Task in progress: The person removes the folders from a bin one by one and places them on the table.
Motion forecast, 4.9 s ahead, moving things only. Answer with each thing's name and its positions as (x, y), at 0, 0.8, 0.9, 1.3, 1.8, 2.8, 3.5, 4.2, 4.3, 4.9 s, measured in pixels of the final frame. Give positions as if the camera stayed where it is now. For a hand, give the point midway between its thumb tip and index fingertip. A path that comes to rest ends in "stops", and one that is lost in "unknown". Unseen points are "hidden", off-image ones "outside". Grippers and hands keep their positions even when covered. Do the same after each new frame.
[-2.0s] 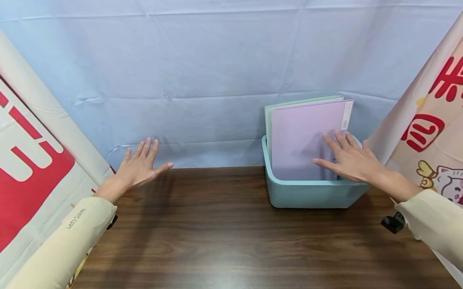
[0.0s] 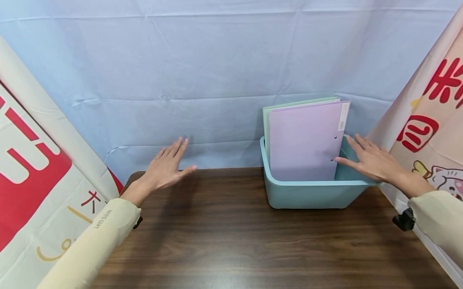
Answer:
left hand: (197, 154) (221, 151) (225, 150) (239, 147) (252, 143) (276, 142) (284, 140) (290, 140) (291, 141) (298, 142)

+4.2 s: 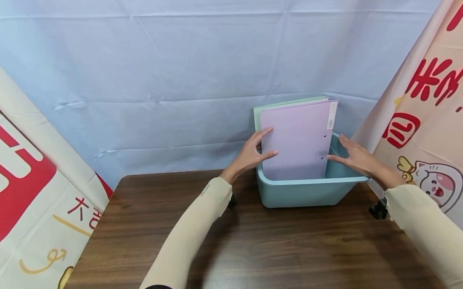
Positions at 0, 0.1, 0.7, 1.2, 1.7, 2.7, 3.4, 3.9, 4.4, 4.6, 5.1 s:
lavender folder: (297, 144) (297, 144) (297, 145) (298, 145) (296, 145) (292, 129) (281, 119) (276, 113) (268, 108) (263, 106) (253, 104)
left hand: (281, 140) (281, 140) (288, 141) (288, 138) (287, 139) (277, 132) (264, 127) (256, 125) (243, 121) (237, 120) (224, 119)

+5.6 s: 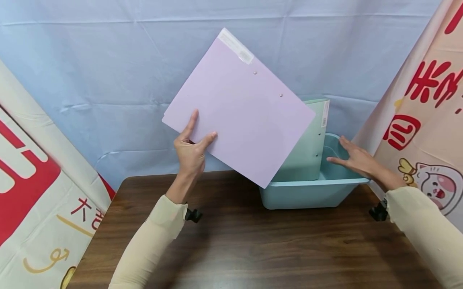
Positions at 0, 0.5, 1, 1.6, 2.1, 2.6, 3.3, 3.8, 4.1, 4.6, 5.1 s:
lavender folder: (240, 110) (222, 114) (202, 121) (182, 138) (176, 153) (174, 166) (168, 179) (162, 184) (157, 187) (152, 193) (149, 203)
left hand: (212, 123) (192, 124) (173, 126) (153, 135) (150, 144) (153, 152) (152, 159) (147, 163) (143, 167) (139, 171) (141, 177)

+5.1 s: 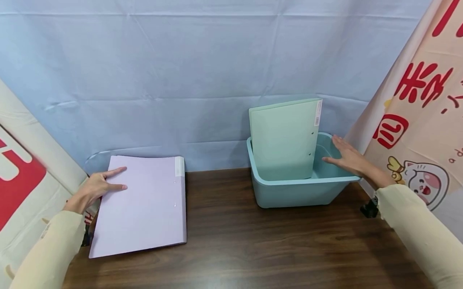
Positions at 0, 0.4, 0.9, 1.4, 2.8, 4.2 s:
lavender folder: (141, 204) (138, 209) (131, 210) (131, 211) (143, 220) (143, 220)
left hand: (132, 178) (132, 182) (123, 184) (121, 187) (130, 173) (163, 159)

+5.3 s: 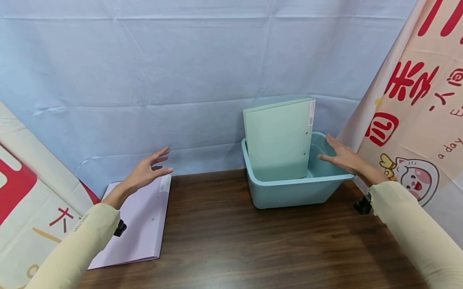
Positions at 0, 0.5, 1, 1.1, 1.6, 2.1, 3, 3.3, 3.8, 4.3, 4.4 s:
left hand: (176, 159) (188, 157) (197, 156) (199, 155) (208, 151) (217, 149) (231, 146) (238, 146) (250, 144) (257, 140) (258, 140)

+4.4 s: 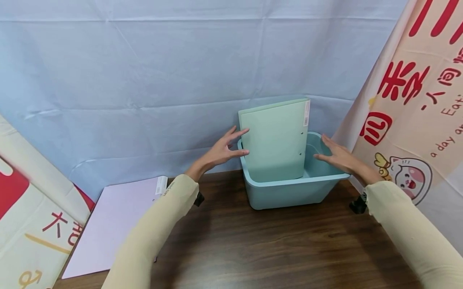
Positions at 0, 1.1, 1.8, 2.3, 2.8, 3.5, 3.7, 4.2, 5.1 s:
mint green folder: (274, 143) (275, 143) (278, 144) (278, 144) (279, 140) (276, 127) (276, 124) (270, 117) (255, 111)
left hand: (254, 140) (264, 133) (272, 133) (271, 133) (270, 129) (262, 118) (260, 116) (251, 110) (228, 108)

